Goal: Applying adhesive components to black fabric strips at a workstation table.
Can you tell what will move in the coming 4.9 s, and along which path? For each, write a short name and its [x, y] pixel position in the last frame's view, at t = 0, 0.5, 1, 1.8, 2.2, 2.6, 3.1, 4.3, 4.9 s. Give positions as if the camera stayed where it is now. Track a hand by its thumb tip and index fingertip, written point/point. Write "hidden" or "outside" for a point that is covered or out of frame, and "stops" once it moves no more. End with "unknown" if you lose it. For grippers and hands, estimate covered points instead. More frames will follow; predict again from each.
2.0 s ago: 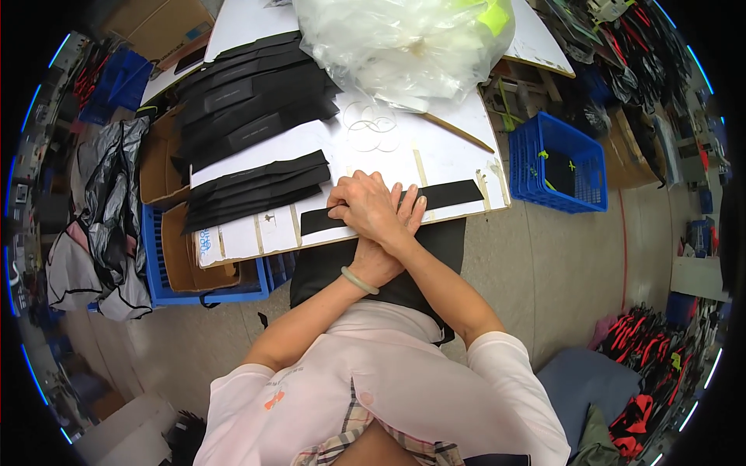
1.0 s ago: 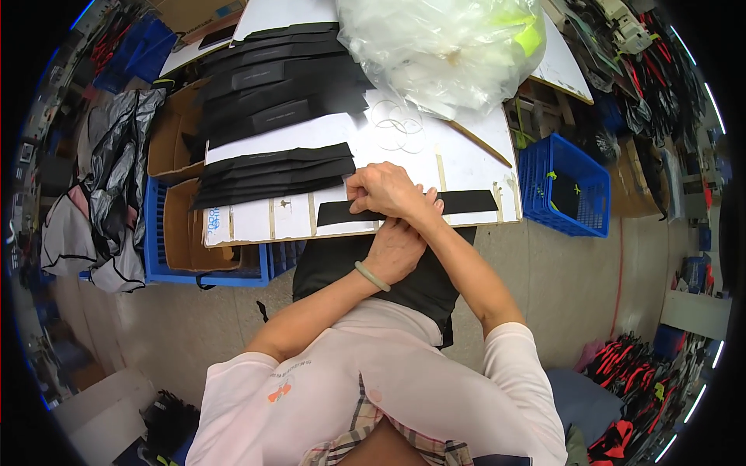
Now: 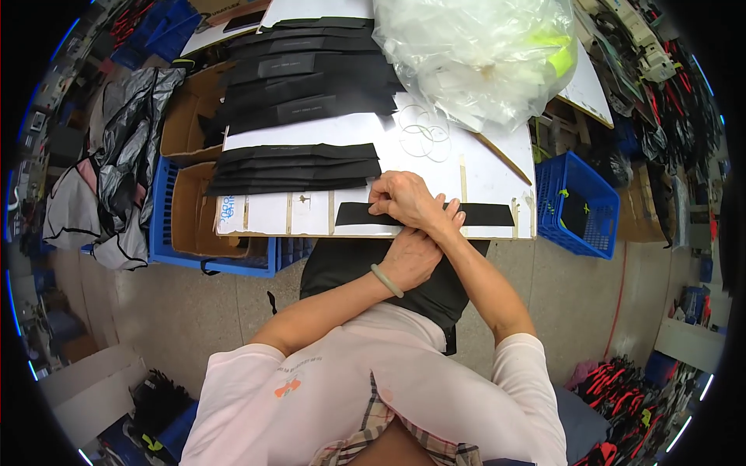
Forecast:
black fabric strip: [424, 214] [424, 214] [424, 214] [294, 155] [284, 146] stops
black fabric strip: [307, 110] [307, 110] [307, 110] [307, 110] [301, 118] [312, 137] [340, 154] [368, 142] [355, 127]
right hand: [374, 209]/[379, 200] [370, 208]/[377, 202] [368, 205]/[378, 201] [363, 126]/[358, 109] [338, 126]/[333, 117] [397, 166]/[414, 159] [406, 187]/[407, 193] [455, 97]/[454, 92] [412, 165]/[415, 136]

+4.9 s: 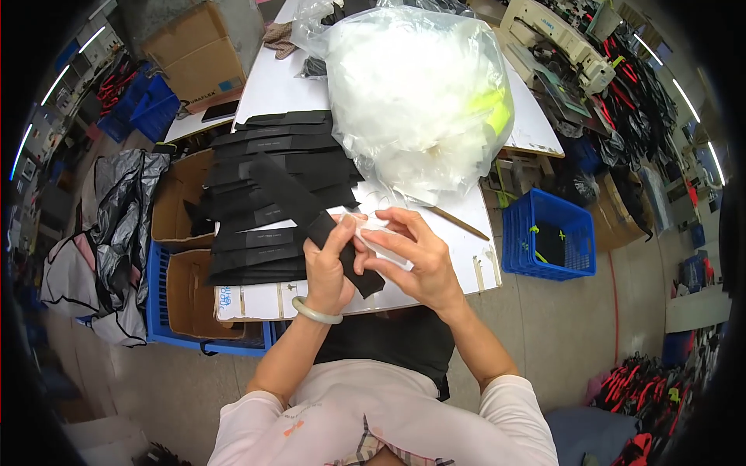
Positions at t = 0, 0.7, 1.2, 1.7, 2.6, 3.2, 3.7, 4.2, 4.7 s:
black fabric strip: [324, 230] [326, 228] [332, 233] [333, 228] [328, 211] [360, 237] [375, 233] [400, 287] [398, 288]
translucent white plastic insert: [379, 242] [379, 282] [382, 273] [374, 263] hidden hidden hidden hidden hidden
left hand: [349, 220]/[361, 220] [305, 188]/[331, 214] [312, 196]/[339, 222] [310, 187]/[334, 213] [332, 196]/[359, 229] [392, 247]/[403, 275] [394, 254]/[408, 250] [396, 324]/[409, 287] [408, 314]/[425, 285]
right hand: [373, 254]/[372, 231] [391, 299]/[406, 290] [370, 277]/[388, 275] [377, 278]/[384, 268] [368, 296]/[375, 275] [392, 304]/[413, 307] [422, 274]/[427, 265] [436, 304]/[438, 283] [440, 303]/[437, 285]

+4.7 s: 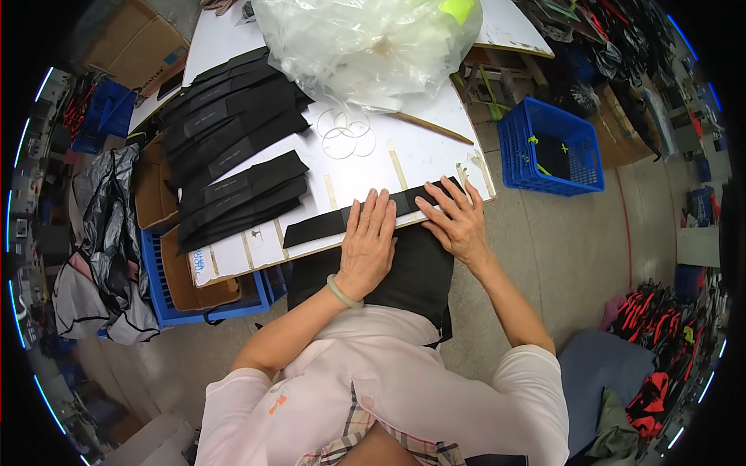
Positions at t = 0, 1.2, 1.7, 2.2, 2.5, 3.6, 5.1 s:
black fabric strip: [373, 212] [373, 212] [373, 212] [373, 212] [373, 212] [233, 192] [218, 192]
black fabric strip: hidden hidden hidden hidden hidden [228, 157] [279, 144]
right hand: [427, 225]/[418, 203] [392, 222]/[383, 201] [333, 229]/[334, 213] [450, 194]/[458, 185] [450, 194]/[459, 186] [271, 141]/[266, 134] [321, 190]/[333, 155]

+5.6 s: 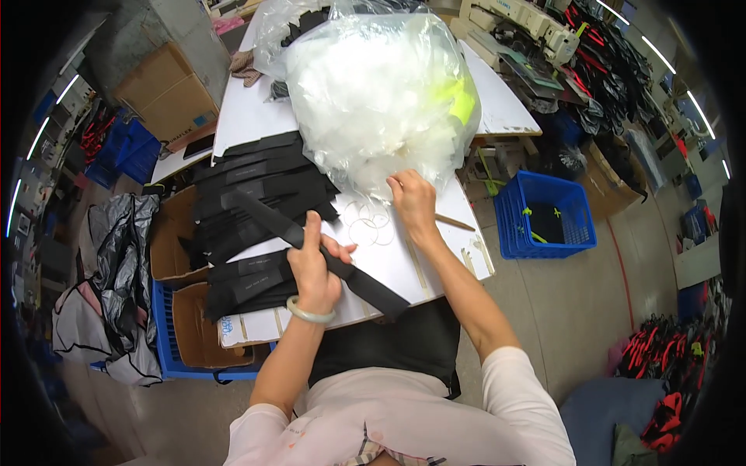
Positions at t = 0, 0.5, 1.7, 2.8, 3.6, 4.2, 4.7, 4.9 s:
black fabric strip: [317, 249] [318, 255] [337, 258] [326, 252] [319, 258] [317, 258] [314, 254] [316, 251]
translucent white plastic insert: hidden hidden [377, 263] [384, 290] [364, 296] [351, 284] hidden hidden
left hand: [310, 214]/[325, 241] [322, 226]/[332, 247] [375, 256]/[372, 255] [310, 220]/[333, 244] [288, 222]/[313, 243] [295, 222]/[313, 243] stops
right hand: [387, 184]/[390, 181] [388, 178]/[387, 178] [378, 278]/[385, 270] [372, 293]/[389, 286] [375, 315]/[381, 301] [358, 292]/[365, 284] [344, 316]/[348, 282] [342, 315]/[350, 281]

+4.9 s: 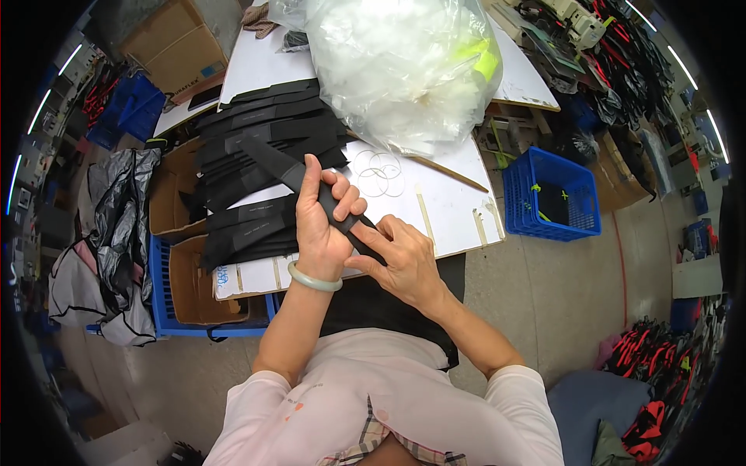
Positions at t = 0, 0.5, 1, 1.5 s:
black fabric strip: [323, 196] [338, 203] [397, 247] [395, 251]
left hand: [301, 157]/[325, 182] [363, 200]/[395, 200] [405, 284]/[413, 248] [406, 276]/[417, 244]
right hand: [347, 266]/[357, 229] [399, 242]/[403, 231] [436, 258]/[435, 241] [442, 262]/[440, 243]

